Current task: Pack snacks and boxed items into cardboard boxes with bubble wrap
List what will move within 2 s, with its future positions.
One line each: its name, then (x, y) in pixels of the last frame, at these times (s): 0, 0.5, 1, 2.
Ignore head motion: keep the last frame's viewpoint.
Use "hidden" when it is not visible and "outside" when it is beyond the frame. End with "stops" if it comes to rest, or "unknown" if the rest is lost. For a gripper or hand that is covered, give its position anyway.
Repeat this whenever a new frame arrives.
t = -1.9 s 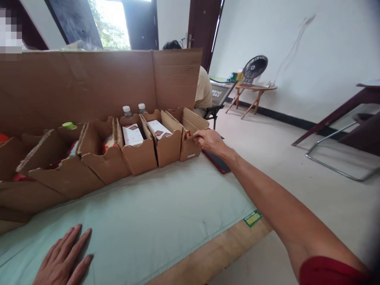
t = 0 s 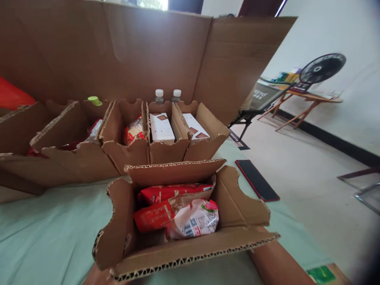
open cardboard box with red and pink snack packets: hidden hidden (190, 179) (186, 167)

